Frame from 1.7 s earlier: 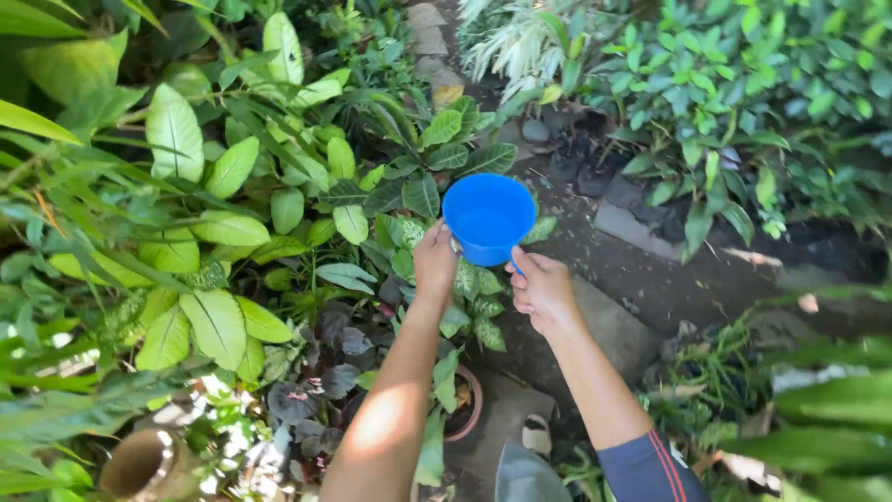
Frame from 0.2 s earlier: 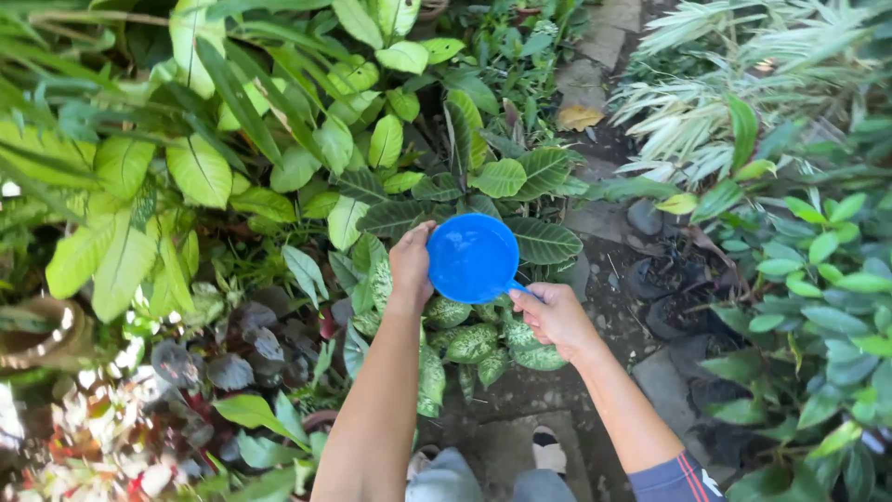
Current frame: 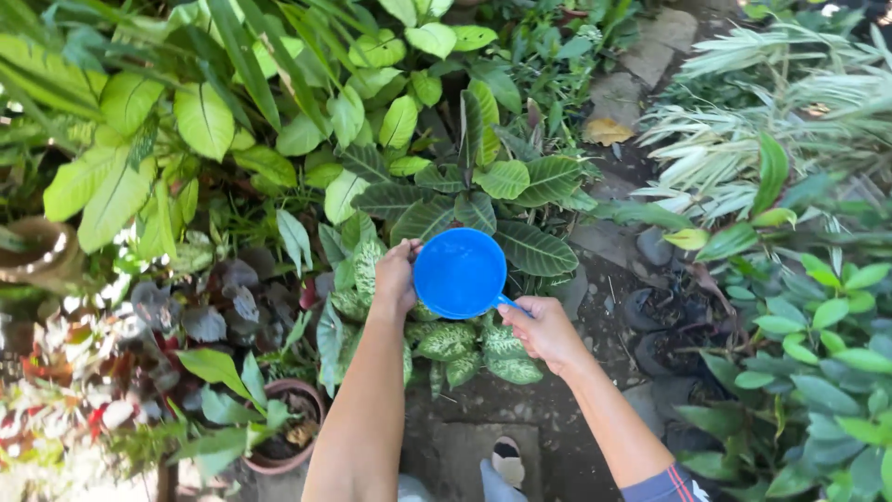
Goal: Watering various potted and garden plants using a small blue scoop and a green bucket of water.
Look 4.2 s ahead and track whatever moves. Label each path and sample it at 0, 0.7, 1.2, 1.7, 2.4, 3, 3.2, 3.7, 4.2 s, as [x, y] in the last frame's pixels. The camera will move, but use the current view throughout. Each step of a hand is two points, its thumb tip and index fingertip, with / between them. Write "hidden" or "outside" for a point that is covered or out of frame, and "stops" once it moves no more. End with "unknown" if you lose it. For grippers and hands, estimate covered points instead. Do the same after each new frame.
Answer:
small blue plastic scoop: [460, 273] [540, 299] [543, 317] [547, 297] [558, 289] [523, 263] [522, 247] [548, 212] [513, 211]
left hand: [406, 239]/[420, 241] [488, 275]/[499, 280] [497, 298]/[504, 298] [494, 283]/[506, 290] [513, 275]/[519, 271] [465, 260]/[473, 260] [464, 241]/[476, 243] [500, 207]/[508, 210] [464, 209]/[476, 212]
right hand: [503, 307]/[509, 324] [592, 324]/[600, 340] [596, 343]/[602, 357] [606, 322]/[610, 336] [610, 310]/[616, 325] [587, 281]/[590, 294] [581, 265]/[585, 279] [596, 235]/[598, 248] [558, 227]/[569, 243]

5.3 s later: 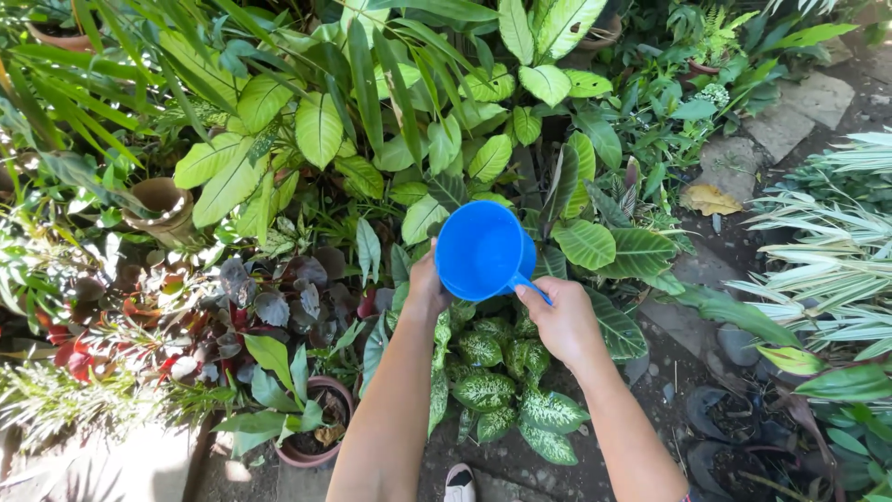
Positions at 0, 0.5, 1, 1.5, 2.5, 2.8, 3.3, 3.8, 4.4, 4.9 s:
small blue plastic scoop: [482, 251] [480, 258] [461, 274] [469, 263] [403, 258] [341, 273] [330, 285] [436, 290] [489, 312] [390, 336]
left hand: [433, 238]/[454, 240] [428, 252]/[448, 252] [415, 274]/[432, 272] [419, 255]/[438, 255] [356, 260]/[372, 268] [306, 282]/[324, 276] [291, 290]/[315, 283] [398, 284]/[418, 282] [451, 313]/[464, 312] [369, 336]/[381, 331]
right hand: [520, 289]/[528, 310] [514, 293]/[524, 315] [490, 307]/[502, 324] [498, 298]/[506, 312] [426, 293]/[438, 303] [363, 305]/[381, 315] [352, 317]/[370, 330] [459, 331]/[470, 336] [520, 361]/[528, 365] [413, 383]/[424, 383]

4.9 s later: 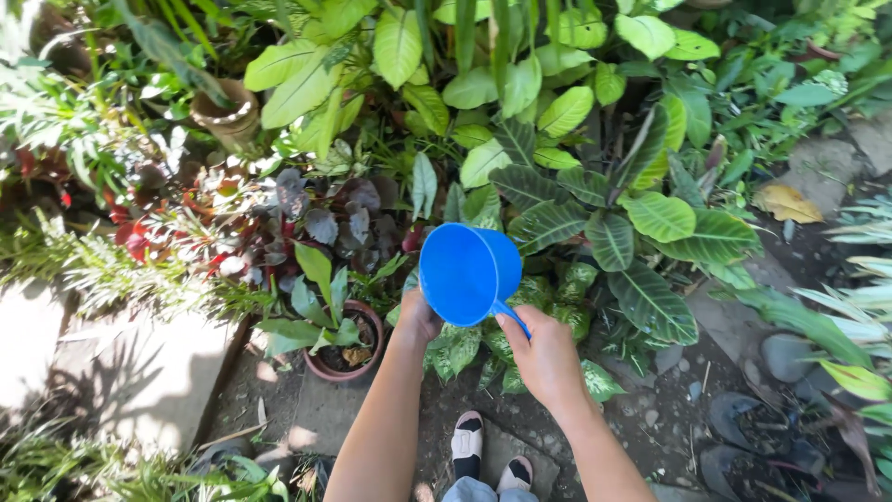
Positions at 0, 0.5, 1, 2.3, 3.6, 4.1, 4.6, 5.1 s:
small blue plastic scoop: [468, 273] [356, 277] [289, 284] [491, 152] [726, 95] [757, 81] [795, 24] [810, 24]
left hand: [438, 272]/[449, 270] [336, 281]/[347, 277] [274, 293]/[286, 290] [459, 175]/[471, 170] [623, 147]/[631, 148] [650, 128]/[657, 128] [669, 77]/[677, 77] [681, 73]/[691, 76]
right hand: [500, 318]/[508, 321] [380, 317]/[392, 319] [308, 318]/[324, 323] [519, 196]/[526, 202] [765, 135]/[763, 138] [797, 120]/[793, 124] [825, 69]/[820, 77] [839, 73]/[835, 81]

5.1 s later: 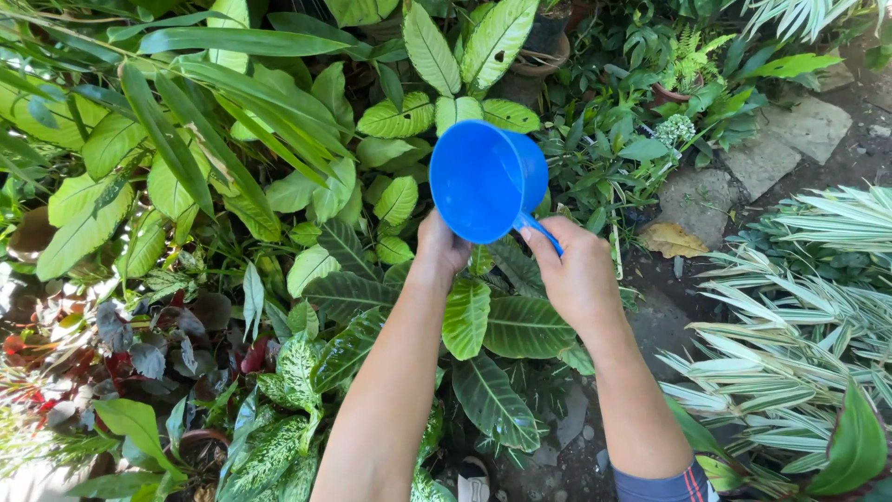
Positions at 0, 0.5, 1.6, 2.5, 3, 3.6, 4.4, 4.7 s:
small blue plastic scoop: [486, 180] [497, 267] [548, 307] [563, 249] [398, 235] [277, 223] [303, 258] [279, 315]
left hand: [450, 193]/[464, 194] [474, 279]/[482, 280] [519, 316]/[526, 323] [524, 255]/[536, 255] [403, 254]/[410, 251] [307, 236]/[319, 230] [347, 272]/[362, 266] [333, 314]/[348, 306]
right hand: [526, 233]/[534, 234] [537, 314]/[543, 310] [600, 363]/[607, 354] [603, 309]/[609, 304] [447, 290]/[455, 281] [335, 270]/[346, 261] [356, 303]/[366, 291] [338, 360]/[347, 345]

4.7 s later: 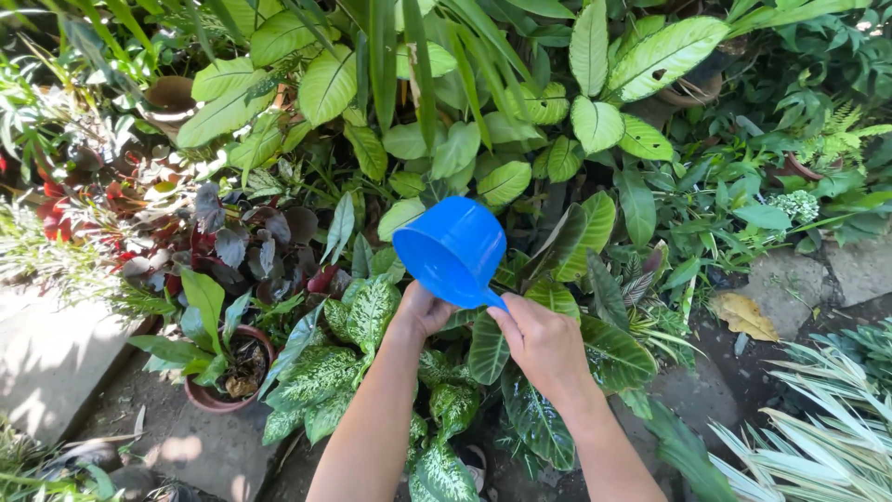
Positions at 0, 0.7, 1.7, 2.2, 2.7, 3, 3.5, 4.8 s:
small blue plastic scoop: [450, 251] [490, 283] [543, 316] [435, 300] [412, 324] [447, 358] [304, 372] outside
left hand: [447, 265]/[460, 263] [481, 297]/[489, 302] [528, 304]/[538, 308] [427, 290]/[430, 308] [383, 316]/[388, 322] [348, 351]/[353, 342] [281, 374]/[295, 361] outside
right hand: [493, 312]/[503, 301] [539, 353]/[548, 341] [572, 417]/[587, 405] [445, 402]/[461, 392] [418, 418]/[435, 409] [456, 429]/[449, 427] [336, 435]/[337, 433] outside

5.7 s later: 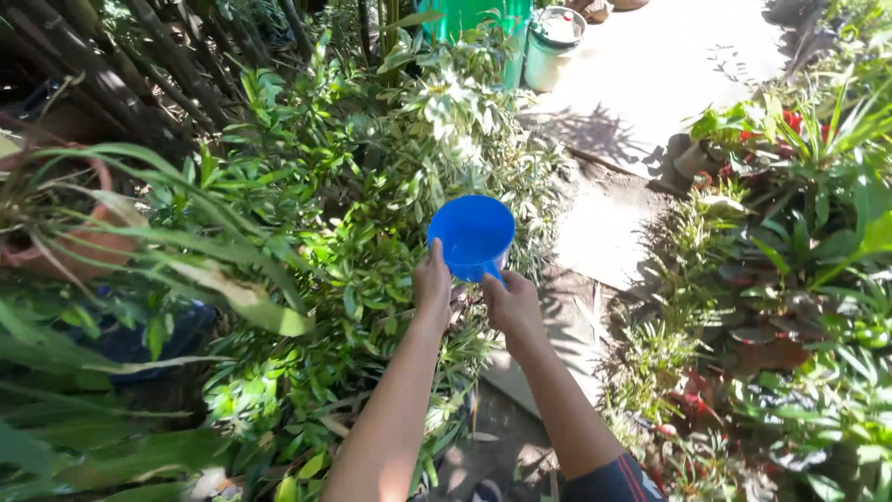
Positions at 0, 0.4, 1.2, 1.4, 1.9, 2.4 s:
small blue plastic scoop: [470, 237] [494, 177] [522, 41] [515, 18] outside outside
left hand: [434, 239]/[452, 258] [461, 178]/[475, 195] [497, 59]/[500, 70] [490, 40]/[493, 53] [480, 13]/[484, 18] [469, 14]/[467, 19]
right hand: [485, 276]/[484, 288] [514, 205]/[511, 216] [549, 46]/[552, 55] [544, 22]/[549, 29] [516, 8]/[515, 13] outside

